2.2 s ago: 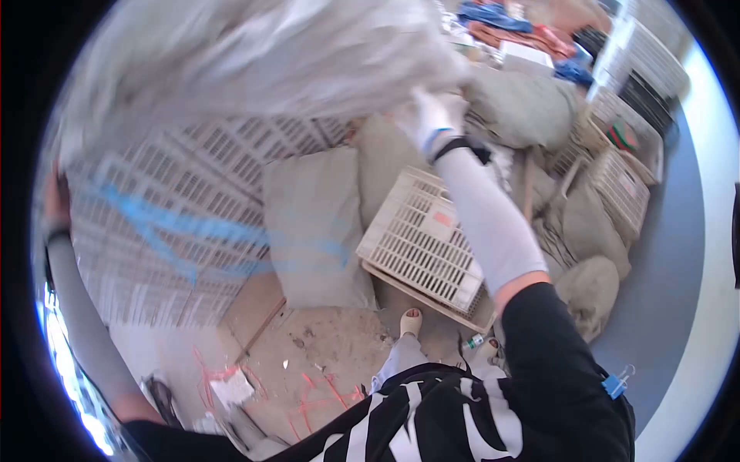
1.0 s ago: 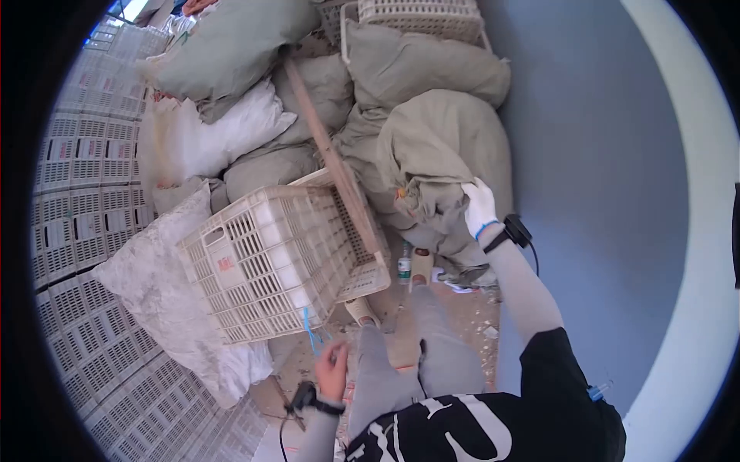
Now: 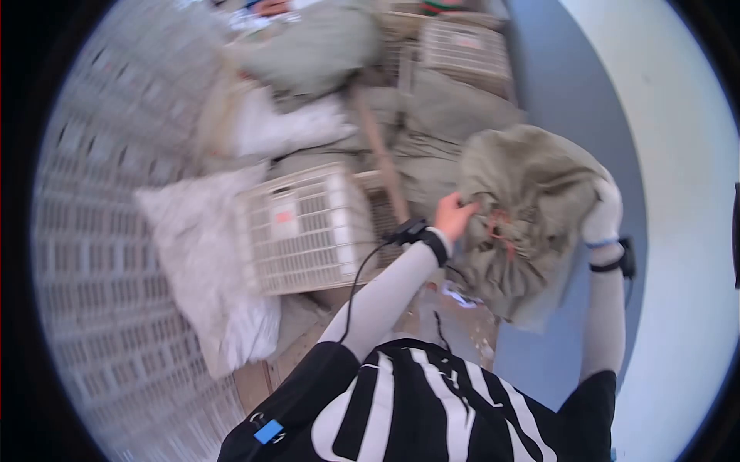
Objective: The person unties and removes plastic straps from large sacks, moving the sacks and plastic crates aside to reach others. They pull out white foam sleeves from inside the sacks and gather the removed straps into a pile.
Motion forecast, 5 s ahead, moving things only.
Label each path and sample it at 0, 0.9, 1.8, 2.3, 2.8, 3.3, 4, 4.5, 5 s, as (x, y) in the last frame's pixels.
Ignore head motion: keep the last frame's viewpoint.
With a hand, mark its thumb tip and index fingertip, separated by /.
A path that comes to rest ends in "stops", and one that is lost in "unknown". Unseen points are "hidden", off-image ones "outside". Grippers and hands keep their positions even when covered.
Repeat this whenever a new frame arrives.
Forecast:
blue plastic strap: hidden (239, 311) (209, 251) (273, 302) (261, 265) (311, 291) (241, 265) (236, 268) (289, 315)
green sack with tied neck: (526, 214) (218, 208) (217, 236) (265, 226) (262, 218) (269, 217) (265, 222) (254, 223) (248, 230)
left hand: (477, 206)/(473, 204) (183, 240)/(190, 236) (246, 251)/(237, 232) (219, 257)/(204, 244) (317, 259)/(298, 232) (302, 254)/(301, 230) (287, 253)/(283, 238) (279, 253)/(275, 241) (303, 272)/(293, 240)
right hand: (598, 182)/(585, 165) (250, 230)/(253, 207) (271, 211)/(269, 190) (370, 216)/(385, 180) (333, 237)/(335, 226) (338, 244)/(332, 216) (297, 265)/(292, 244) (294, 259)/(297, 239) (310, 247)/(306, 236)

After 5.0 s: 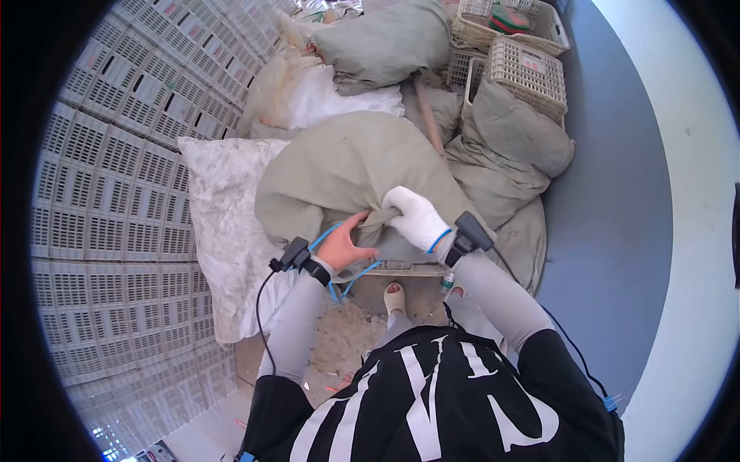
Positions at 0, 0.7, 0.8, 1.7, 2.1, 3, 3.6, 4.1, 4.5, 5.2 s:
blue plastic strap: (345, 286) (317, 276) (317, 277) (242, 251) (262, 456) (361, 461) (389, 302) (424, 295) (462, 271) (465, 270)
green sack with tied neck: (358, 179) (353, 186) (352, 187) (277, 250) (274, 451) hidden hidden hidden hidden hidden
open green sack: (523, 243) (523, 243) (523, 243) (523, 243) (523, 243) (523, 243) (523, 243) (523, 243) (523, 243) (500, 265)
left hand: (370, 244)/(365, 211) (340, 228)/(338, 218) (341, 228)/(339, 219) (283, 248)/(276, 238) (268, 428)/(258, 428) (397, 414)/(393, 404) (394, 361)/(392, 359) (413, 303)/(412, 299) (481, 284)/(493, 278) (497, 253)/(494, 252)
right hand: (390, 218)/(388, 206) (414, 210)/(418, 199) (416, 209)/(419, 199) (377, 218)/(372, 203) (318, 364)/(300, 354) (492, 333)/(496, 329) (500, 283)/(503, 284) (478, 297)/(479, 301) stops

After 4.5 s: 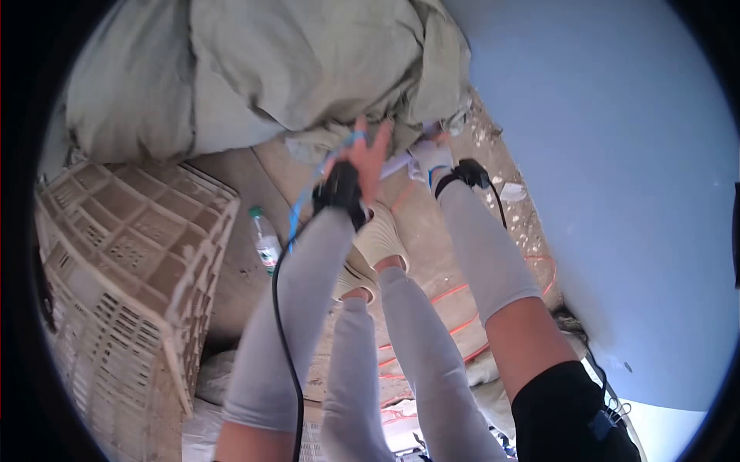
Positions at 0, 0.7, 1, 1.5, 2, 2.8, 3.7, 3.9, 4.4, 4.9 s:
blue plastic strap: (298, 208) (294, 211) (288, 205) (314, 236) hidden hidden hidden hidden outside hidden
open green sack: (330, 69) (337, 82) (331, 88) (340, 38) (546, 12) outside (319, 460) (315, 449) (299, 450) (299, 450)
bundle of white foam sleeves: (402, 165) (380, 163) (348, 180) (431, 169) hidden hidden hidden hidden hidden hidden
left hand: (369, 169)/(380, 126) (306, 75)/(304, 78) (294, 55)/(291, 49) (325, 31)/(314, 27) unknown
right hand: (408, 151)/(413, 147) (403, 167)/(410, 158) (358, 190)/(357, 167) (407, 174)/(413, 159) unknown

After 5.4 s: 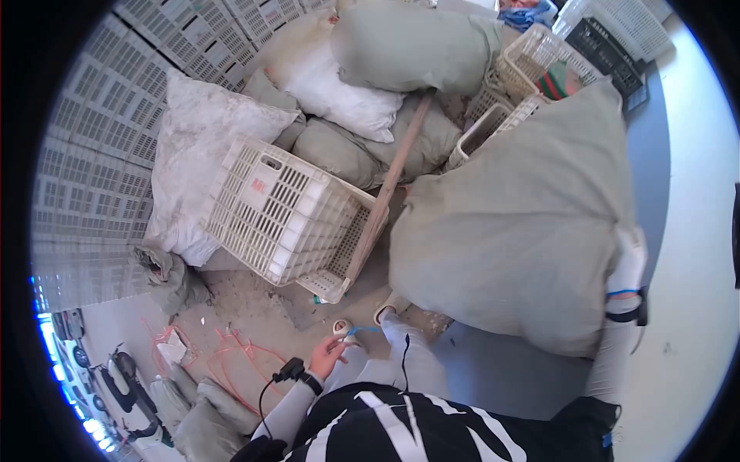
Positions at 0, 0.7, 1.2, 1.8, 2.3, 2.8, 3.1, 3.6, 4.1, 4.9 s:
blue plastic strap: (361, 330) (320, 332) (286, 393) (354, 214) (265, 333) (226, 382) (264, 357) (261, 280) (268, 195) (312, 160)
green sack with red stitching: (520, 225) (233, 229) (274, 216) (298, 171) (213, 216) (215, 297) (213, 286) stops
plump grey-green sack: (416, 49) (416, 49) (416, 49) (416, 49) (416, 49) (416, 49) (416, 49) (416, 49) (406, 39) (203, 51)
beige plastic crate: (277, 214) (277, 214) (277, 214) (277, 214) (277, 214) (277, 214) (277, 214) (271, 204) (270, 208) (278, 235)
left hand: (343, 345)/(344, 335) (230, 362)/(235, 356) (259, 370)/(259, 360) (339, 186)/(326, 170) (196, 224)/(180, 221) (179, 352)/(174, 352) (188, 346)/(188, 346) (278, 218)/(259, 208) (314, 184)/(282, 180) (309, 184)/(288, 182)
right hand: (622, 229)/(622, 222) (174, 437)/(165, 426) (385, 212)/(394, 204) (413, 128)/(405, 130) (251, 266)/(230, 236) (222, 303)/(219, 282) (390, 232)/(392, 235) (436, 161)/(442, 163) (398, 63)/(393, 80) (266, 41)/(261, 42)

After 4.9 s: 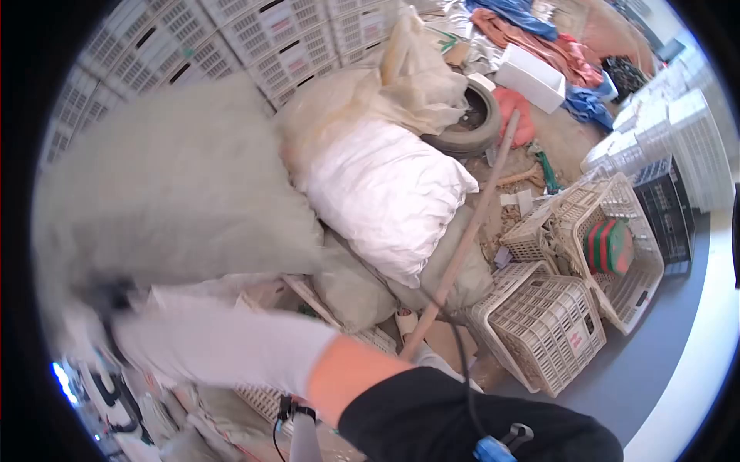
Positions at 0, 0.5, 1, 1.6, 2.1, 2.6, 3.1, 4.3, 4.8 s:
blue plastic strap: (329, 384) (361, 371) (390, 291) (359, 296) (344, 275) (347, 277) (353, 286) (323, 281) (229, 260)
plump grey-green sack: (173, 191) (155, 206) stops
white sack of foam sleeves: (387, 196) (386, 196) (391, 201) (373, 197) (361, 185) (368, 188) (375, 196) (298, 134) (256, 186)
green sack with red stitching: (399, 283) (399, 283) (399, 283) (399, 283) (399, 283) (399, 283) (399, 283) (399, 283) (391, 266)
long wooden pole: (465, 243) (448, 255) (440, 264) stops
left hand: (324, 381)/(301, 369) (392, 367)/(389, 362) (403, 247)/(393, 234) (354, 241)/(349, 238) (333, 213)/(327, 211) (341, 228)/(336, 224) (355, 234)/(350, 232) (155, 157)/(156, 152) (160, 147)/(151, 150)
right hand: (257, 321)/(248, 301) (431, 246)/(438, 250) (404, 245)/(404, 240) (375, 243)/(375, 240) (373, 230)/(373, 226) (351, 230)/(353, 229) (418, 240)/(416, 239) (260, 251)/(259, 243) (358, 314)/(367, 306)

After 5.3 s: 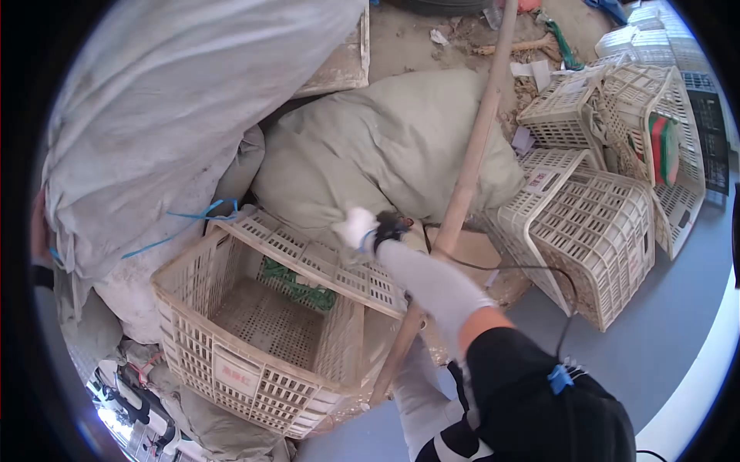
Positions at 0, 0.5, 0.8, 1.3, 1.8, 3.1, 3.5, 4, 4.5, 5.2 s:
blue plastic strap: (173, 229) hidden hidden hidden outside outside outside outside outside outside
white sack of foam sleeves: (185, 115) (248, 68) (266, 93) (275, 117) (346, 105) (275, 156) (275, 156) (275, 156) hidden hidden
green sack with red stitching: (376, 156) (407, 161) (468, 140) (445, 139) (650, 286) (523, 374) outside hidden hidden hidden
right hand: (334, 228)/(345, 218) (377, 264)/(392, 234) (401, 207)/(399, 200) (498, 172)/(509, 167) (589, 404)/(615, 370) (561, 356)/(560, 331) outside outside outside (146, 461)/(145, 460)

